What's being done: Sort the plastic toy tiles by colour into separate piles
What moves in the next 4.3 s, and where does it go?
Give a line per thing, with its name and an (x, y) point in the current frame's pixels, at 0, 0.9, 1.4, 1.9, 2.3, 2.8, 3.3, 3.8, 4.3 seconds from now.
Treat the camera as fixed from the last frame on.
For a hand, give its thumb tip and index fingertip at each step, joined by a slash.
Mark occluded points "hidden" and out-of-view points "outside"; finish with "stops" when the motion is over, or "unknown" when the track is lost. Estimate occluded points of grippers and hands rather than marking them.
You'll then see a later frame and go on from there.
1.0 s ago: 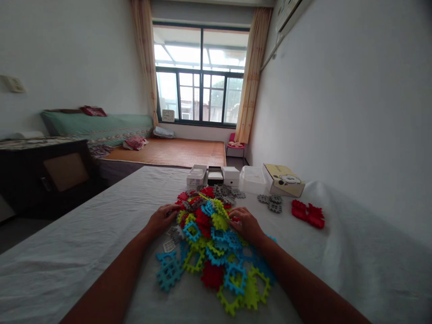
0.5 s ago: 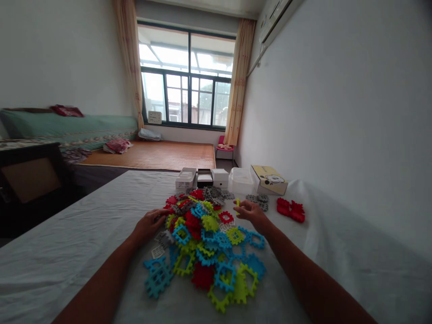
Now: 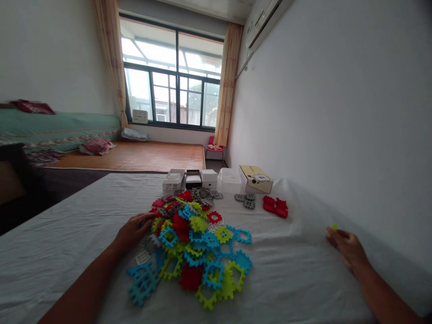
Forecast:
green open-frame tile: (257, 214) (311, 233) (311, 233) hidden hidden hidden hidden hidden hidden
green lattice tile: (223, 235) (223, 235) (230, 226) (275, 226) (308, 226) (304, 227) (304, 227) (304, 227) hidden
solid green tile: (227, 283) (227, 283) (227, 283) (227, 283) (227, 283) (227, 283) (225, 253) (235, 229) (304, 224)
green open-frame tile: (236, 274) (236, 274) (236, 274) (236, 274) (236, 274) (237, 258) (238, 245) stops

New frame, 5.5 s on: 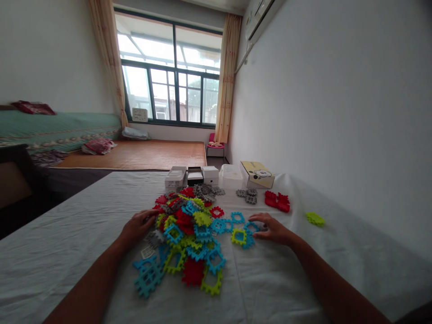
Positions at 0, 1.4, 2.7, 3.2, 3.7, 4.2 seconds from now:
blue open-frame tile: (254, 227) (273, 223) (281, 233) (281, 233) (281, 233) hidden
blue open-frame tile: (251, 230) (251, 230) (271, 218) (281, 223) (282, 225) hidden
blue open-frame tile: (238, 218) (238, 218) (238, 218) (238, 218) (242, 224) (279, 224)
right hand: (254, 235)/(248, 221) (269, 227)/(267, 217) (271, 223)/(272, 215) (275, 226)/(276, 217) (250, 221)/(244, 215) (280, 225)/(282, 216)

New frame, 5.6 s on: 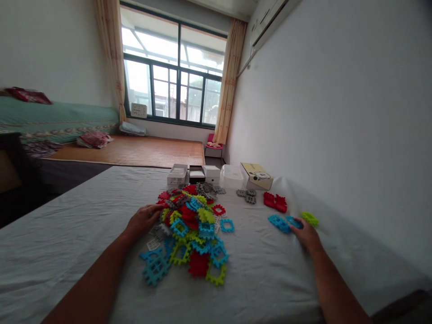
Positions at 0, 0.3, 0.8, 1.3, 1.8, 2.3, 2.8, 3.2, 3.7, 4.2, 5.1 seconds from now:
blue open-frame tile: (294, 222) (292, 225) (292, 228) (290, 232) (290, 232) hidden hidden hidden hidden hidden hidden
blue open-frame tile: (227, 225) (227, 225) (227, 225) (227, 225) (236, 229) (287, 227) (286, 230) hidden hidden hidden hidden
blue open-frame tile: (219, 255) (219, 255) (219, 255) (219, 255) (219, 255) (219, 255) (224, 245) (267, 224) (270, 224) (273, 223) hidden
blue open-frame tile: hidden hidden hidden hidden hidden hidden hidden (219, 239) (219, 239) (224, 237) (282, 227)
right hand: (292, 223)/(294, 218) (289, 222)/(290, 221) (272, 224)/(270, 216) (258, 222)/(256, 214) (239, 232)/(239, 222) (278, 223)/(281, 219) (225, 258)/(220, 239) (264, 227)/(264, 219) (261, 230)/(260, 222) (225, 247)/(222, 230) (232, 237)/(230, 227)

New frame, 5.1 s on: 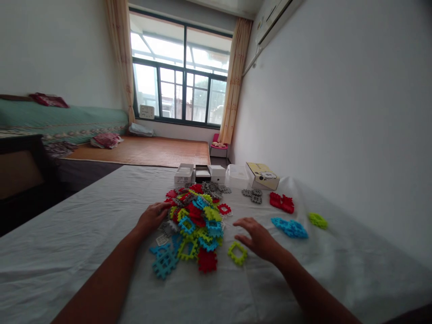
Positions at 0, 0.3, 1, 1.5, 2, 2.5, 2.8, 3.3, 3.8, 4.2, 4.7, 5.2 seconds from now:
solid blue tile: (215, 230) (215, 228) (279, 237) (280, 237) (280, 237) hidden hidden hidden hidden hidden hidden hidden
blue open-frame tile: hidden hidden (225, 227) (225, 227) (246, 223) (276, 233) (285, 237) stops
blue open-frame tile: hidden hidden hidden hidden (224, 225) (224, 225) (224, 225) (238, 222) (303, 241) stops
blue lattice tile: hidden hidden (219, 247) (219, 247) (219, 247) (219, 247) (219, 247) (219, 247) (219, 247) (219, 247) (261, 222) (284, 223)
right hand: (238, 235)/(235, 225) (212, 235)/(218, 220) (278, 240)/(279, 232) (237, 234)/(238, 229) (245, 231)/(247, 222) (275, 238)/(270, 230) (252, 232)/(250, 223) (240, 230)/(237, 218) (299, 241)/(303, 235) (233, 260)/(222, 236) (260, 233)/(261, 221) (251, 242)/(251, 231)

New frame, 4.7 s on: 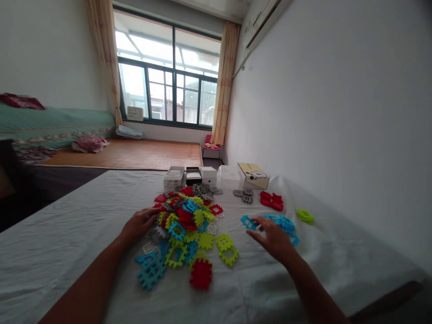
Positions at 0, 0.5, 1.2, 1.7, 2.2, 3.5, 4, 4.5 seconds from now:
blue lattice tile: (250, 222) (272, 222) hidden hidden hidden hidden hidden hidden
green lattice tile: (224, 242) (224, 242) (301, 216) (307, 224) (313, 225) hidden hidden hidden
green open-frame tile: (229, 255) (229, 255) (229, 255) (229, 255) (236, 248) (311, 226) stops
solid green tile: (206, 241) (206, 241) (206, 241) (206, 241) (206, 241) (217, 241) (324, 215) (318, 214)
right hand: (249, 233)/(250, 221) (241, 243)/(240, 231) (297, 217)/(298, 215) (298, 224)/(298, 220) (240, 252)/(234, 238) (219, 253)/(213, 235) (318, 215)/(323, 215) (312, 209)/(308, 208)

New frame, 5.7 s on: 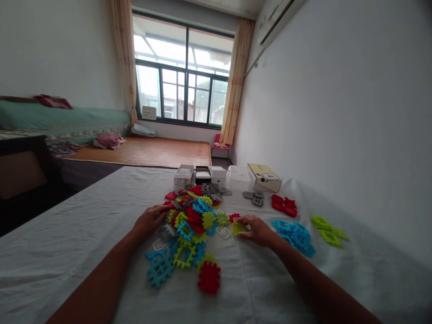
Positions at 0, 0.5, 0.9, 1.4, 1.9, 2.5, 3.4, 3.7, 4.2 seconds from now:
green toothed tile: (238, 229) (318, 212) (331, 228) hidden hidden hidden hidden hidden hidden
green lattice tile: (222, 220) (222, 220) (222, 220) (221, 219) (257, 215) (332, 228) hidden hidden hidden
solid green tile: (209, 220) (209, 220) (209, 220) (209, 220) (209, 220) (209, 220) (218, 218) (281, 210) (347, 241)
right hand: (239, 234)/(237, 224) (313, 212)/(315, 211) (341, 222)/(340, 227) (228, 226)/(222, 216) (259, 219)/(259, 212) (344, 222)/(344, 229) (217, 228)/(215, 212) (278, 213)/(279, 205) (340, 238)/(348, 241)

